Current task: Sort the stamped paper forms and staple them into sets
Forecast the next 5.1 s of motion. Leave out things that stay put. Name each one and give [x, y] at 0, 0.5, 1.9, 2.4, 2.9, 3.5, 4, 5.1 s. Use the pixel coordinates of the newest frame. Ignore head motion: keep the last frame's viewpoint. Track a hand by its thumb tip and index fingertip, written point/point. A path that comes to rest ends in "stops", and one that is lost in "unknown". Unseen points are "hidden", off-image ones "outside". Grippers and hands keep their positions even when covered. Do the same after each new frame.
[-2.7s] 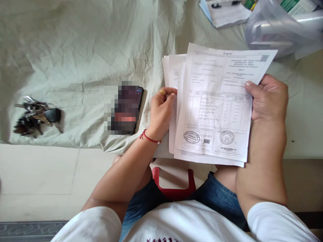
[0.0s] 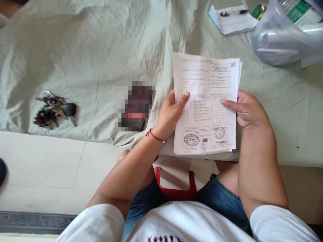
stack of stamped paper forms: [206, 105] [257, 49] [254, 75] [263, 70] [261, 62] [219, 110] [224, 141] [220, 156]
left hand: [192, 89]/[189, 90] [211, 101]/[196, 102] [209, 114]/[202, 98] [214, 116]/[208, 102] [217, 99]/[209, 98] [202, 93]/[201, 104] [203, 99]/[198, 111] [224, 118]/[215, 131]
right hand: [220, 102]/[222, 91] [291, 94]/[300, 70] [231, 114]/[236, 101] [235, 108]/[241, 93] [234, 112]/[242, 94] [236, 117]/[227, 114] [246, 120]/[235, 121] [229, 115]/[223, 104]

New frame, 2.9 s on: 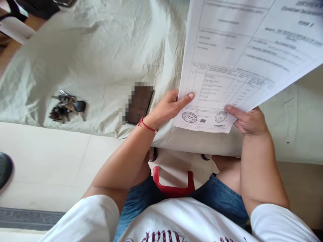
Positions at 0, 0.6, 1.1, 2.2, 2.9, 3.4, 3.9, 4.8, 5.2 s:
stack of stamped paper forms: [237, 64] [209, 106] [215, 134] [211, 146] [207, 154] [205, 148] [206, 144] [204, 141] [203, 142]
left hand: [202, 92]/[200, 95] [194, 90]/[194, 101] [195, 96]/[192, 108] [213, 111]/[207, 125] [188, 114]/[187, 120] [184, 108]/[181, 112] [186, 107]/[182, 111] stops
right hand: [222, 107]/[229, 91] [224, 112]/[219, 110] [234, 114]/[226, 116] [219, 110]/[214, 101] [202, 109]/[209, 117] [200, 105]/[205, 112] [201, 104]/[203, 111] [194, 101]/[190, 97] [196, 102]/[189, 99]

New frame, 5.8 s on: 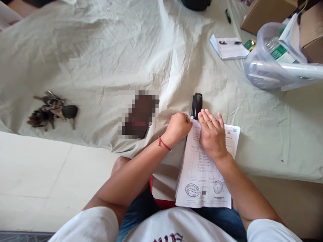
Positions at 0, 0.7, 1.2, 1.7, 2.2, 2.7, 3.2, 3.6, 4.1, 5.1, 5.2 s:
stack of stamped paper forms: [208, 161] [208, 163] [207, 166] [200, 171] [213, 154] [218, 121] [211, 115] [213, 117] [219, 118] [218, 118] [213, 119]
left hand: [189, 124]/[189, 128] [189, 125]/[189, 129] [190, 125]/[186, 128] [189, 129]/[186, 132] [191, 114]/[183, 115] [200, 108]/[195, 118] [197, 116]/[193, 114] [190, 114]/[190, 115] [195, 111]/[193, 114] [189, 113]/[185, 118] [191, 112]/[178, 118]
right hand: [204, 126]/[194, 112] [205, 126]/[195, 113] [207, 127]/[195, 114] [217, 119]/[213, 117] [251, 128]/[239, 124] [233, 117]/[235, 112] [223, 118]/[228, 110] [230, 114]/[234, 112] [241, 112]/[246, 106] [238, 111]/[243, 107] [232, 113]/[237, 109]

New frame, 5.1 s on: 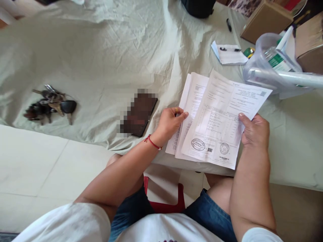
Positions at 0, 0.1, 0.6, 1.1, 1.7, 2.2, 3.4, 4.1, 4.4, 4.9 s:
stack of stamped paper forms: [216, 120] [212, 121] [214, 122] [219, 122] [214, 122] [220, 124] [221, 123] [215, 126] [229, 125] [225, 124]
left hand: [188, 113]/[184, 118] [190, 113]/[177, 118] [184, 110]/[177, 115] [186, 107]/[187, 113] [186, 109]/[179, 113] [185, 110]/[187, 112] [185, 112]/[178, 100] [181, 109]/[180, 111] [181, 110]/[177, 109] [185, 111]/[174, 95]
right hand: [236, 114]/[241, 110] [230, 116]/[235, 112] [233, 116]/[237, 113] [237, 114]/[243, 113] [235, 117]/[239, 112] [240, 115]/[246, 113] [244, 113]/[252, 106] [244, 112]/[248, 113] unknown

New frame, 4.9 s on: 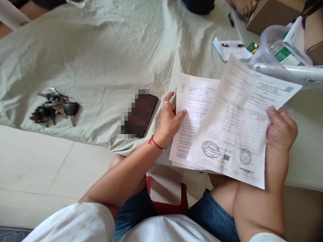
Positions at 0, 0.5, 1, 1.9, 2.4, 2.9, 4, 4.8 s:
stack of stamped paper forms: [228, 124] [214, 128] [209, 125] [216, 126] [209, 124] [215, 124] [220, 120] [214, 122]
left hand: [186, 111]/[174, 94] [188, 110]/[178, 102] [185, 105]/[184, 108] [189, 107]/[185, 113] [194, 109]/[186, 110] [185, 103]/[182, 112] [182, 105]/[181, 110] [190, 101]/[186, 110]

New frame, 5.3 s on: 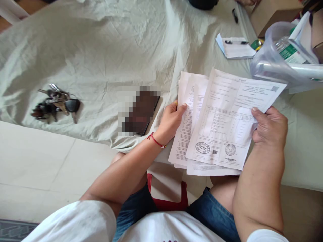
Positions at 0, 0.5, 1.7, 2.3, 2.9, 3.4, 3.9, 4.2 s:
stack of stamped paper forms: [221, 122] [220, 124] [212, 124] [208, 124] [206, 123] [205, 122] [237, 96] [288, 93]
left hand: [187, 103]/[189, 107] [188, 99]/[187, 110] [188, 105]/[189, 108] [188, 105]/[190, 108] [187, 95]/[190, 105] [192, 108]/[188, 104] [205, 116]/[200, 114] [212, 125]/[202, 127]
right hand: [248, 109]/[255, 103] [245, 108]/[250, 102] [238, 107]/[244, 110] [230, 107]/[233, 110] [228, 107]/[231, 109] [226, 113]/[228, 109] [232, 118]/[240, 113] [276, 115]/[294, 97]

